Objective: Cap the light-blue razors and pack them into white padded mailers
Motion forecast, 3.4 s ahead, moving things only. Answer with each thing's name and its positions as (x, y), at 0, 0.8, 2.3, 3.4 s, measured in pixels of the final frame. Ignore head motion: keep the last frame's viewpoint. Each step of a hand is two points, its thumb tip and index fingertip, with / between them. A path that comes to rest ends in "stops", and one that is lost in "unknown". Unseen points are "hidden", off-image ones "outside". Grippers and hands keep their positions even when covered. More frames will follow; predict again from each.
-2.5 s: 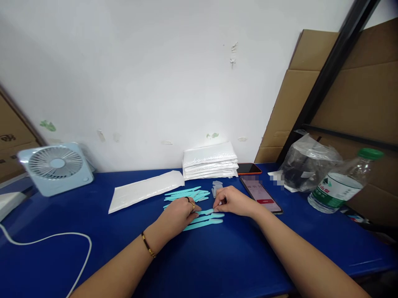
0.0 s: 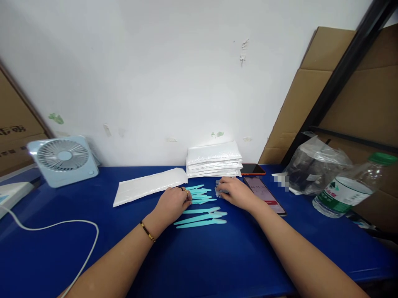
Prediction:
light-blue razor: (195, 199) (200, 191) (199, 211) (199, 211)
clear razor cap: (218, 191) (222, 180) (215, 210) (215, 210)
left hand: (190, 200)/(188, 205) (194, 191)/(194, 202) (193, 201)/(191, 206) (187, 197)/(187, 200)
right hand: (222, 193)/(218, 193) (228, 179)/(226, 178) (218, 201)/(218, 202) (224, 196)/(225, 197)

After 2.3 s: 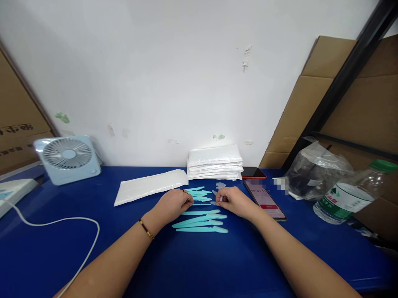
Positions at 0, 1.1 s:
right hand: (218, 203)/(218, 205) (224, 199)/(225, 199)

